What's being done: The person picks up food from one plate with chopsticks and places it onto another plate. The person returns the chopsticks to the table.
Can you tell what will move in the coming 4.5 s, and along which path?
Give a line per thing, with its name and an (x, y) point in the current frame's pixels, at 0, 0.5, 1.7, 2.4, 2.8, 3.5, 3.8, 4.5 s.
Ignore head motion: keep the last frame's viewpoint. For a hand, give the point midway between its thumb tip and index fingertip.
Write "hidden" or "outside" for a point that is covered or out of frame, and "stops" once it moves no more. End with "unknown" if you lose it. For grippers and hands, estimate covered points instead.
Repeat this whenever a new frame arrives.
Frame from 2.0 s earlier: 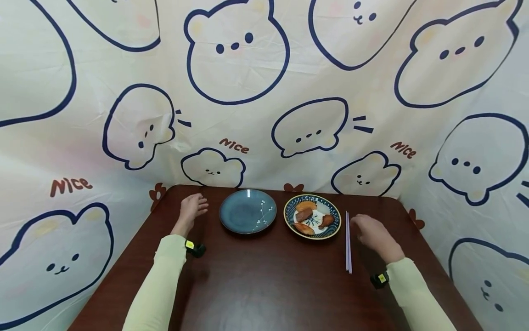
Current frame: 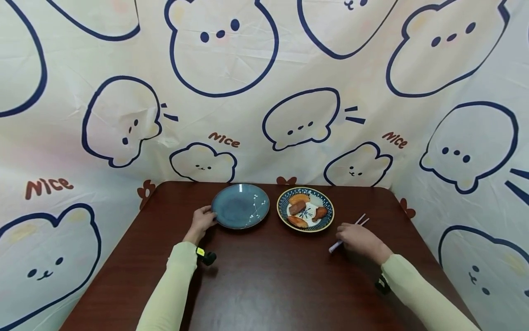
pair of lavender chopsticks: (350, 234) (364, 211) (367, 218) (373, 212) (367, 210) (338, 214) (333, 218) (325, 221)
right hand: (336, 241) (358, 210) (360, 213) (357, 211) (348, 205) (323, 210) (316, 217) (311, 221)

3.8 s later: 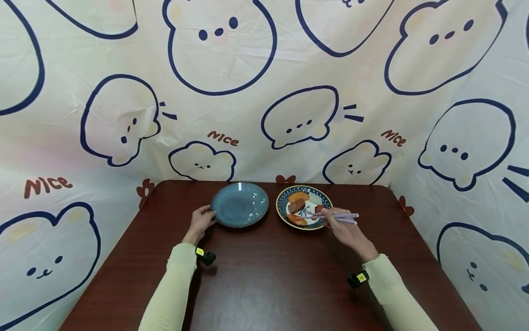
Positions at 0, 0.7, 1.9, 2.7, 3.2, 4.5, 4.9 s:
pair of lavender chopsticks: (332, 216) (324, 219) (323, 220) (318, 221) (316, 217) (326, 215) (327, 214)
right hand: (315, 215) (310, 219) (306, 220) (302, 222) (301, 220) (309, 211) (311, 210)

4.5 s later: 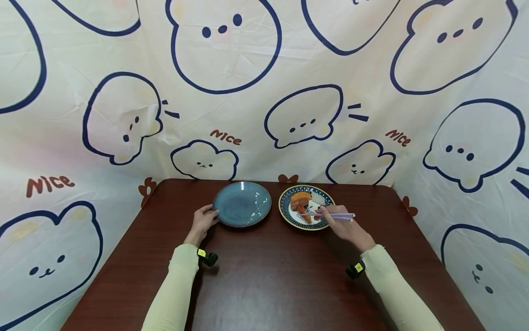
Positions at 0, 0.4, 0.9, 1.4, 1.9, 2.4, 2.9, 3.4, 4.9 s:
pair of lavender chopsticks: (329, 215) (330, 214) (334, 214) (339, 209) (340, 207) (335, 204) (331, 201) (325, 200) (308, 201)
reddish-orange chicken wing: (305, 214) (305, 214) (306, 213) (307, 201) (307, 197) (303, 194) (299, 190) (293, 188) (276, 193)
right hand: (312, 211) (314, 210) (320, 208) (328, 201) (329, 199) (326, 196) (321, 192) (317, 192) (297, 193)

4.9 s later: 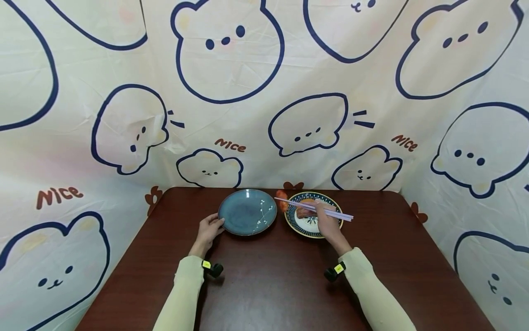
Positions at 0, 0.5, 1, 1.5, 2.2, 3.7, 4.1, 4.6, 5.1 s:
pair of lavender chopsticks: (314, 209) (308, 210) (302, 211) (295, 212) (287, 216) (297, 212) (310, 206) (326, 204) (336, 208)
reddish-orange chicken wing: (282, 200) (276, 204) (271, 207) (266, 210) (261, 216) (252, 220) stops
right hand: (303, 200) (297, 203) (291, 206) (285, 207) (276, 211) (285, 206) (298, 199) (315, 196) (325, 201)

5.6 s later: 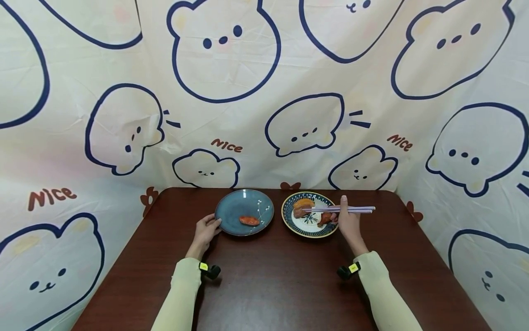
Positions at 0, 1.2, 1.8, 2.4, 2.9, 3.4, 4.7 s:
pair of lavender chopsticks: (339, 210) (335, 209) (328, 208) (328, 204) (322, 208) (321, 207) (327, 205)
right hand: (333, 203) (331, 203) (322, 202) (315, 201) (307, 214) (306, 210) (314, 201)

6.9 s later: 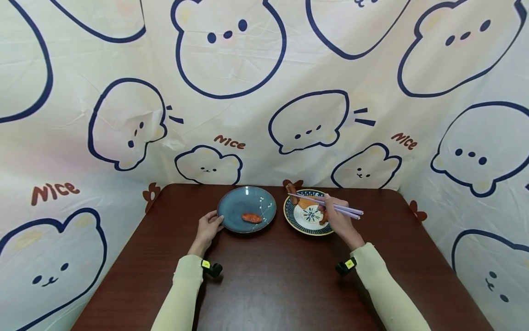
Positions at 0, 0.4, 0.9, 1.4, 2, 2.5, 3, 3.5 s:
pair of lavender chopsticks: (326, 203) (321, 202) (316, 201) (312, 201) (305, 204) (298, 207) (292, 208) (288, 210)
brown oblong piece of meat: (293, 194) (287, 192) (282, 191) (278, 193) (273, 198) (268, 201) (264, 204) (262, 205)
right hand: (314, 197) (309, 195) (304, 194) (300, 194) (292, 198) (284, 202) (278, 205) (275, 207)

